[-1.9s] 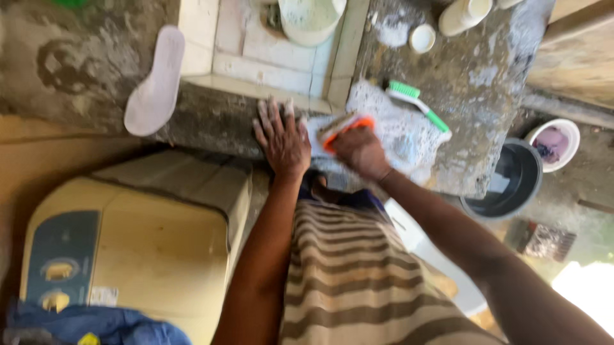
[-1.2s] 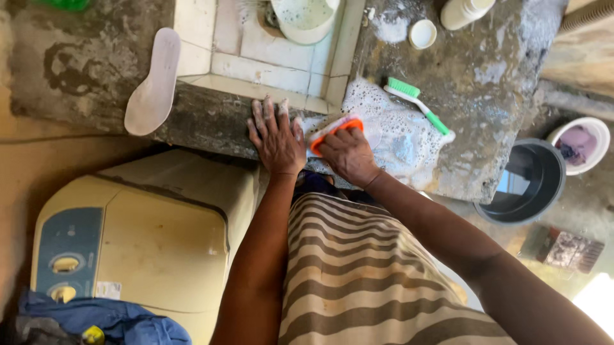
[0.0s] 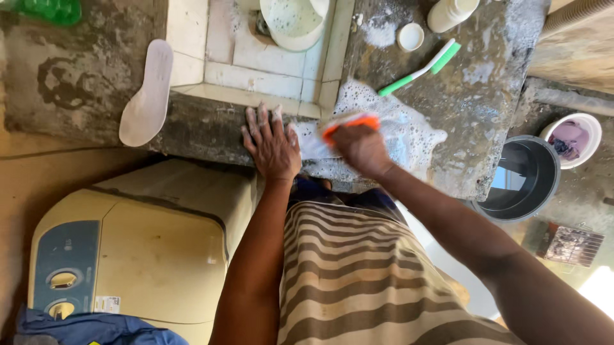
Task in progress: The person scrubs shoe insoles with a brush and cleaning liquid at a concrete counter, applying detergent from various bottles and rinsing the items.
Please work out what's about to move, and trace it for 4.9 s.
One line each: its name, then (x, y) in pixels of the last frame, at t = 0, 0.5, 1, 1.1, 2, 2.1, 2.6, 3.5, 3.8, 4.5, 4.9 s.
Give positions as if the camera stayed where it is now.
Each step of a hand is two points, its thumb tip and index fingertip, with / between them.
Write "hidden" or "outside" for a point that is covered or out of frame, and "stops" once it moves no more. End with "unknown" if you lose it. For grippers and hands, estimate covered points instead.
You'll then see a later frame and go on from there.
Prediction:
orange scrub brush: (349, 126) (349, 133) (386, 122) (377, 124) (351, 130) (349, 135) (453, 120) (354, 124) (359, 140) (361, 132) (364, 132)
soapy white insole: (315, 140) (315, 140) (315, 140) (315, 140) (315, 140) (315, 140) (347, 136) (348, 140) (330, 128) (315, 116) (311, 129)
left hand: (291, 128)/(277, 107) (291, 129)/(277, 108) (293, 130)/(280, 108) (293, 129)/(281, 108) (293, 129)/(282, 106) (291, 131)/(281, 109) (308, 138)/(310, 126) (340, 144)/(336, 138) stops
right hand: (342, 142)/(338, 135) (342, 147)/(342, 141) (379, 129)/(367, 119) (363, 135)/(361, 126) (345, 137)/(341, 128) (339, 145)/(338, 134) (462, 110)/(464, 121) (349, 130)/(363, 121) (355, 135)/(367, 125) (355, 138)/(372, 121) (360, 132)/(373, 124)

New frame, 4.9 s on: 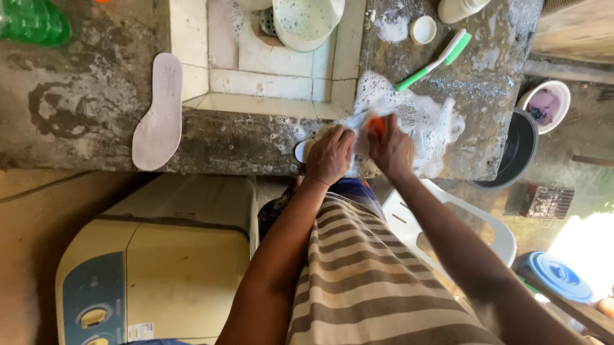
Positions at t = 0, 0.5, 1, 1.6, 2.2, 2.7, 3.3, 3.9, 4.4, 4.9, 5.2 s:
orange scrub brush: (375, 130) (387, 109) (372, 138) (373, 126) (377, 126) (378, 120) (372, 127) (363, 145) (428, 123) (428, 167) (448, 168)
soapy white insole: (338, 137) (336, 126) (336, 136) (334, 141) (337, 149) (337, 141) (339, 148) (340, 141) (346, 140) (354, 141) (419, 119)
left hand: (352, 143)/(351, 137) (354, 142)/(351, 139) (352, 142)/(348, 139) (351, 147)/(349, 139) (349, 149)/(348, 145) (353, 145)/(349, 142) (349, 145)/(348, 141) (349, 142)/(349, 133) (364, 143)/(350, 119) (378, 113)/(370, 110) (373, 97)/(372, 108)
right hand: (371, 130)/(384, 121) (378, 122)/(393, 113) (367, 138)/(380, 128) (366, 133)/(380, 122) (370, 126)/(386, 118) (373, 121)/(388, 113) (368, 129)/(381, 120) (362, 134)/(373, 126) (436, 106)/(440, 108) (438, 154)/(439, 155) (456, 154)/(459, 154)

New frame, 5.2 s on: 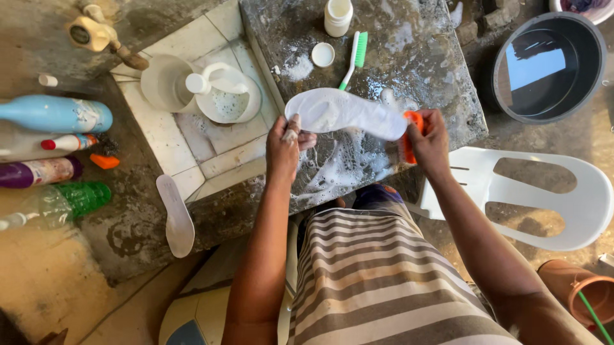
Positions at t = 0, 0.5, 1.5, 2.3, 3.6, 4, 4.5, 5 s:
orange scrub brush: (410, 137) (304, 158) (387, 143) (283, 156) (328, 158) (309, 163) (273, 164) (283, 170)
soapy white insole: (345, 112) (311, 168) (308, 164) (318, 156) (316, 163) (311, 171) (319, 160) (323, 163)
left hand: (295, 117)/(303, 124) (279, 188)/(266, 191) (271, 195)/(264, 202) (277, 184)/(267, 186) (286, 181)/(275, 189) (284, 182)/(273, 186) stops
right hand: (408, 120)/(415, 118) (306, 165)/(310, 151) (378, 137)/(388, 133) (295, 171)/(295, 154) (322, 160)/(327, 155) (309, 165)/(315, 156) (281, 173)/(281, 161) (289, 173)/(291, 158)

